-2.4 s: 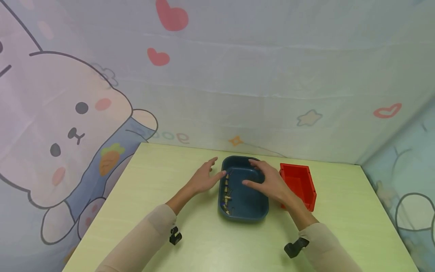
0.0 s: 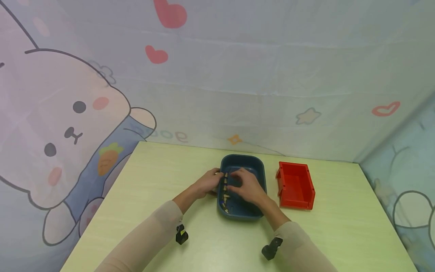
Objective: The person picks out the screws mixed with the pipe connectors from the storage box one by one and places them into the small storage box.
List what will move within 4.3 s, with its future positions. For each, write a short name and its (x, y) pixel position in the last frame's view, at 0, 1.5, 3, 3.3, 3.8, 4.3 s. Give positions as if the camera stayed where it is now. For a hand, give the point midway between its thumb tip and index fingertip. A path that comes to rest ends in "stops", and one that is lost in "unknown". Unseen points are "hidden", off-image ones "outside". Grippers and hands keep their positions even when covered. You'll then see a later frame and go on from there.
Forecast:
right hand: (226, 179) (227, 186) stops

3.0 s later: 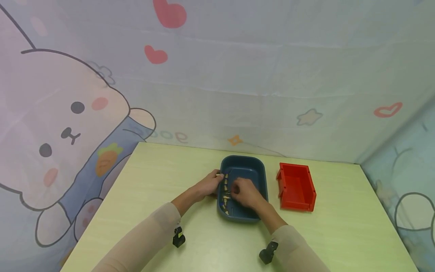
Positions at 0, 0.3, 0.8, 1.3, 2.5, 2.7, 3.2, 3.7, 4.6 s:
small thin metal screw: hidden hidden (229, 193) (230, 190) (242, 181) (244, 181) (247, 183) (247, 183) (254, 180)
right hand: (230, 190) (231, 190) (230, 190) (230, 187) (243, 181) (245, 181) (247, 182) (248, 182) (254, 180)

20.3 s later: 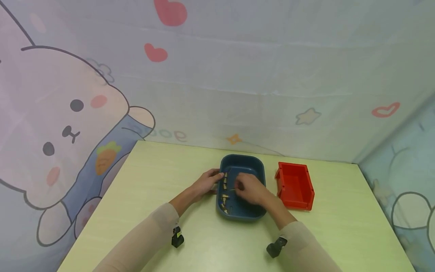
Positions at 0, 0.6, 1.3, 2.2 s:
small thin metal screw: (232, 190) (245, 184) (257, 178) (272, 172)
right hand: (234, 186) (245, 182) (256, 176) (271, 173)

